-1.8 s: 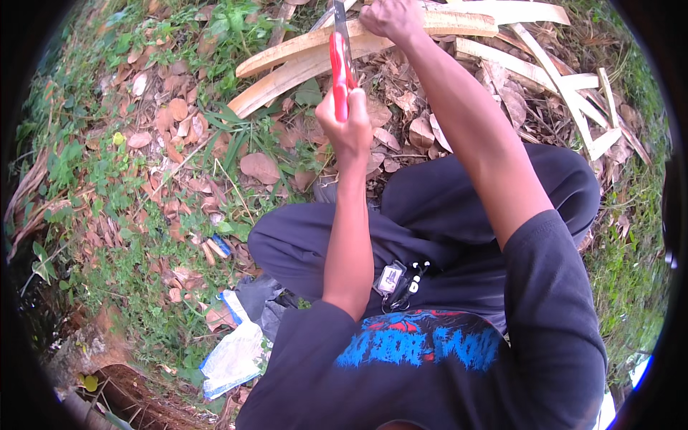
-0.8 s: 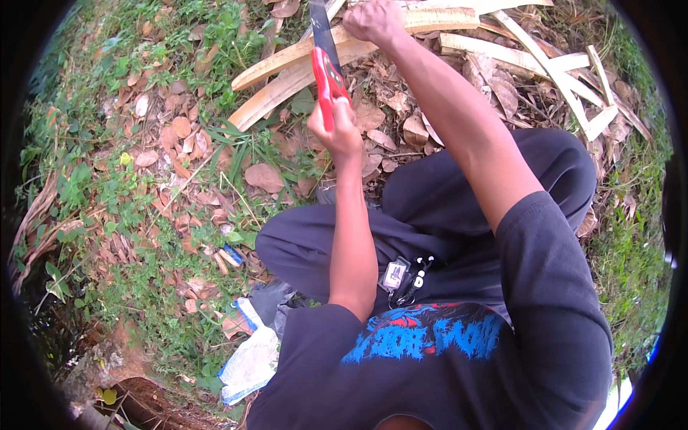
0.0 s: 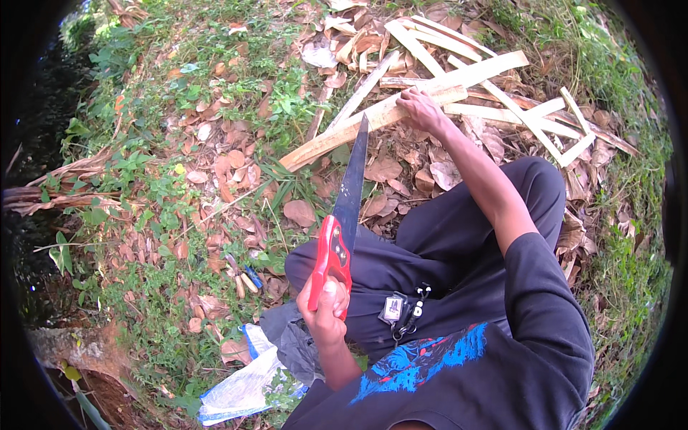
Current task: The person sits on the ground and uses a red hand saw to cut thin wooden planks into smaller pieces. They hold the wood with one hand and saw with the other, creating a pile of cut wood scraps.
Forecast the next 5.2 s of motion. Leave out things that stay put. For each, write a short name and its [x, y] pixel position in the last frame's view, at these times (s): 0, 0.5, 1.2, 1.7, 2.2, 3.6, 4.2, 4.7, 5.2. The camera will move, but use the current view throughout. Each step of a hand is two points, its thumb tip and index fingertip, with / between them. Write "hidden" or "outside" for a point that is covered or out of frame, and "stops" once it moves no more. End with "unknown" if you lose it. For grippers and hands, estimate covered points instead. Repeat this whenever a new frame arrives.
hand saw with red handle and blue blade: [343, 215] [206, 205] [346, 134] [357, 134] [370, 153] [353, 117] [360, 148] [361, 138] [363, 151]
left hand: [329, 283]/[334, 287] [218, 334]/[238, 339] [338, 188]/[351, 193] [360, 186]/[371, 192] [373, 202]/[385, 202] [339, 166]/[353, 174] [355, 204]/[362, 210] [361, 197]/[368, 201] [352, 202]/[369, 218]
right hand: [404, 121]/[399, 103] [390, 113]/[397, 103] [376, 96]/[392, 96] [377, 90]/[390, 97] [380, 90]/[393, 100] [370, 95]/[371, 97] [374, 89]/[383, 96] [371, 85]/[387, 95] [377, 90]/[387, 100]

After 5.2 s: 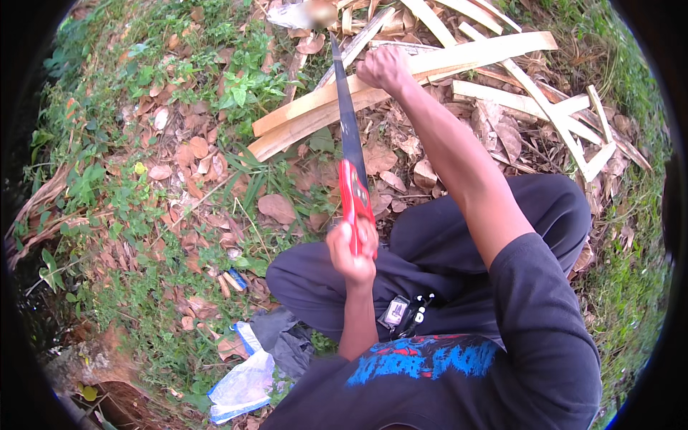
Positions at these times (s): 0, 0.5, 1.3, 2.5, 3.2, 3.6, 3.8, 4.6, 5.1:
hand saw with red handle and blue blade: [351, 154] [346, 126] [348, 117] [337, 98] [353, 131] [350, 147] [343, 102] [316, 179] [312, 185]
thin pale wooden plank with orange-tinted end: [355, 85] [355, 85] [366, 78] [360, 82] [362, 81] [359, 81] [356, 84] [368, 81] [359, 92]
left hand: [340, 225]/[361, 242] [337, 190]/[356, 203] [337, 180]/[355, 195] [329, 156]/[346, 167] [350, 201]/[365, 211] [337, 215]/[353, 226] [345, 161]/[358, 172] [336, 265]/[348, 264] [339, 254]/[345, 259]
right hand: [365, 59]/[377, 71] [362, 61]/[374, 72] [364, 65]/[372, 75] [360, 66]/[368, 76] [361, 66]/[364, 72] [357, 61]/[362, 66] [360, 66]/[369, 76] [386, 87]/[383, 64] [374, 106]/[367, 76]

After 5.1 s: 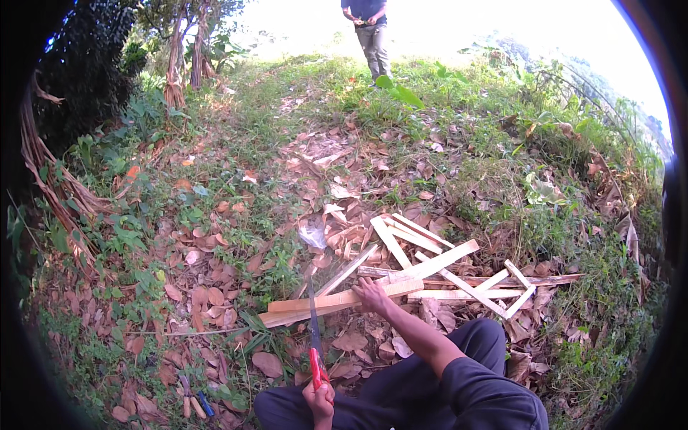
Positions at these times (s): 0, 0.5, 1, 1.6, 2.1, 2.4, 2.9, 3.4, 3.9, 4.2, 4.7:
hand saw with red handle and blue blade: [315, 336] [316, 329] [332, 315] [338, 309] [339, 311] [340, 300] [341, 311] [345, 320] [334, 293] [334, 296] [342, 330]
left hand: [323, 386]/[327, 392] [325, 378]/[325, 383] [325, 357]/[331, 364] [335, 352]/[340, 357] [341, 355]/[347, 359] [338, 340]/[343, 346] [342, 351]/[348, 358] [346, 363]/[351, 372] [332, 341]/[338, 347] [324, 327]/[335, 338] [342, 362]/[346, 372]
right hand: [356, 308]/[356, 287] [349, 288]/[358, 280] [356, 285]/[365, 291] [357, 283]/[363, 290] [351, 303]/[358, 291] [353, 292]/[356, 280] [351, 279]/[358, 288] stops

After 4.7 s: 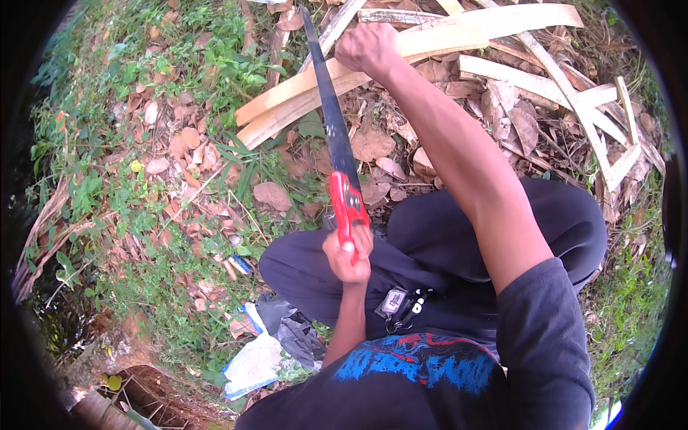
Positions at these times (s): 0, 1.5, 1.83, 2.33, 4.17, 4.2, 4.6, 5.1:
hand saw with red handle and blue blade: [339, 153] [340, 137] [342, 140] [345, 133] [335, 138] stops
left hand: [344, 225]/[355, 233] [353, 228]/[365, 232] [371, 206]/[378, 213] [374, 202]/[380, 210] [352, 206]/[364, 214] stops
right hand: [348, 36]/[362, 48] [347, 39]/[360, 49] [339, 40]/[363, 42] [340, 58]/[362, 34] [343, 62]/[366, 29] stops

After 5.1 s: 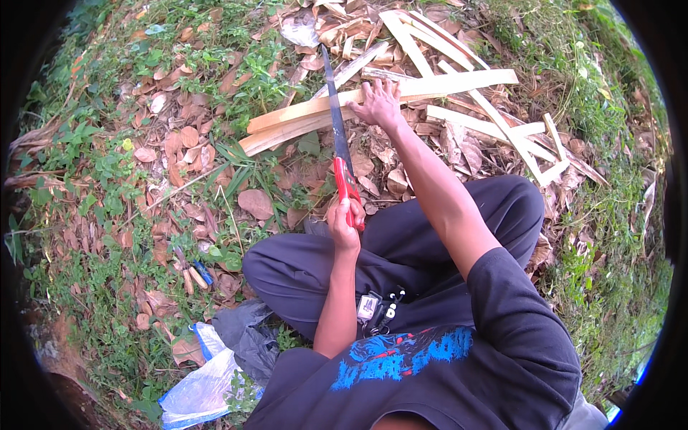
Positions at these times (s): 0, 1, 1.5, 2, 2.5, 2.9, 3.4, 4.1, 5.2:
right hand: [350, 103]/[367, 83] [347, 82]/[364, 83] [347, 87]/[363, 93] [349, 85]/[364, 93] [349, 85]/[364, 93] [354, 84]/[365, 90] [346, 78]/[367, 85] stops

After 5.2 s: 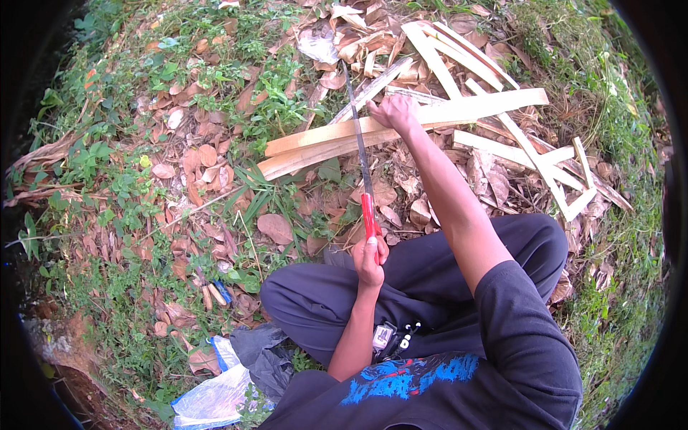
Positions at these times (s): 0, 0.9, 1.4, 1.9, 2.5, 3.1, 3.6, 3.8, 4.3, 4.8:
hand saw with red handle and blue blade: [365, 175] [365, 175] [365, 175] [365, 174] [365, 174] [364, 170] [362, 179] [358, 152] [359, 179] [361, 179]

